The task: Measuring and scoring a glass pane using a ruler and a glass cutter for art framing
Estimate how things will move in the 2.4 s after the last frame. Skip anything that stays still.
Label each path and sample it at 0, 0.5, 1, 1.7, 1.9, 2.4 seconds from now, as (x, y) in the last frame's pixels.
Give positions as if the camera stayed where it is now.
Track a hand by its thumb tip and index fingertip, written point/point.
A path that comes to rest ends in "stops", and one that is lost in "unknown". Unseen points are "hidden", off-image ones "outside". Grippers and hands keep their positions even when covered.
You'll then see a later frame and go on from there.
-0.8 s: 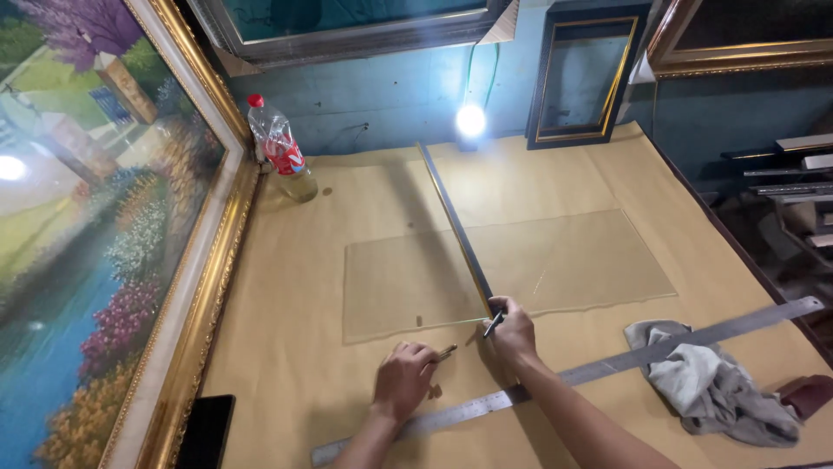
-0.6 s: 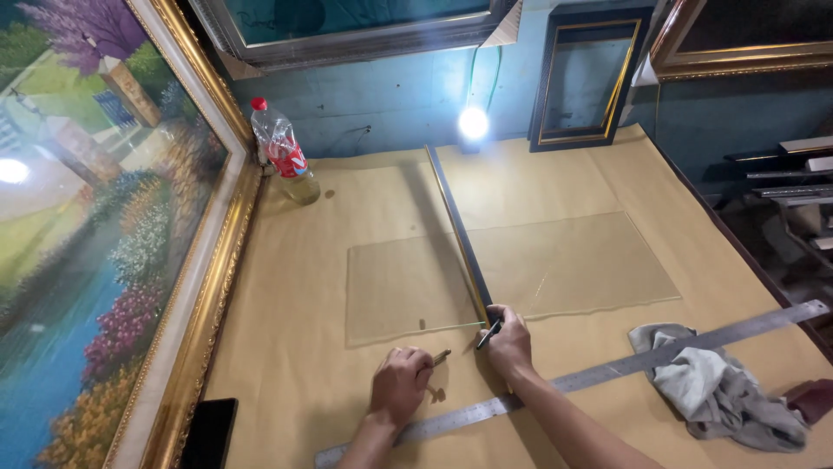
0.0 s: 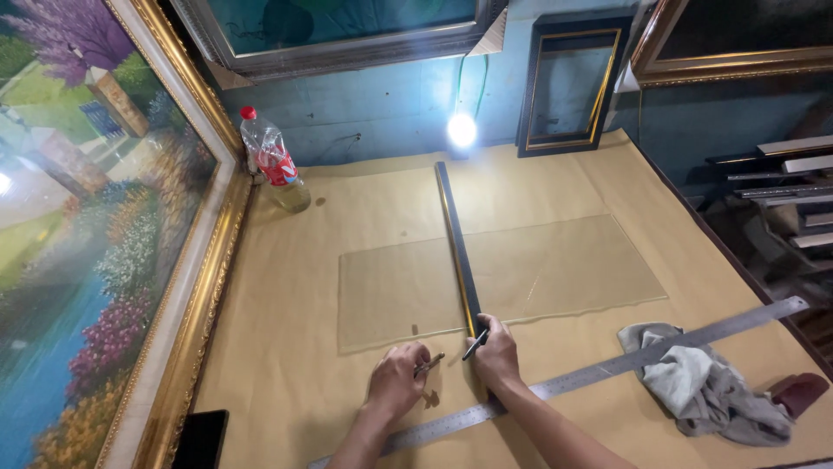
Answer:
black and gold frame moulding strip: (461, 267) (450, 272) (450, 272) (422, 272) (412, 269) (399, 265)
rectangular clear glass pane: (495, 280) (494, 278) (470, 278) (442, 270) stops
brass-handled glass cutter: (428, 365) (408, 375) stops
black marker pen: (475, 345) (528, 319) (496, 332) (447, 337) (435, 346) (419, 350)
left hand: (420, 372)/(426, 363) (420, 323)/(405, 300) (385, 326)/(369, 304) (359, 315)/(343, 296) (368, 310)/(357, 284) (382, 307)/(369, 279)
right hand: (468, 339)/(480, 316) (520, 304)/(518, 291) (492, 317)/(488, 303) (432, 328)/(451, 316) (427, 342)/(438, 324) (418, 341)/(425, 320)

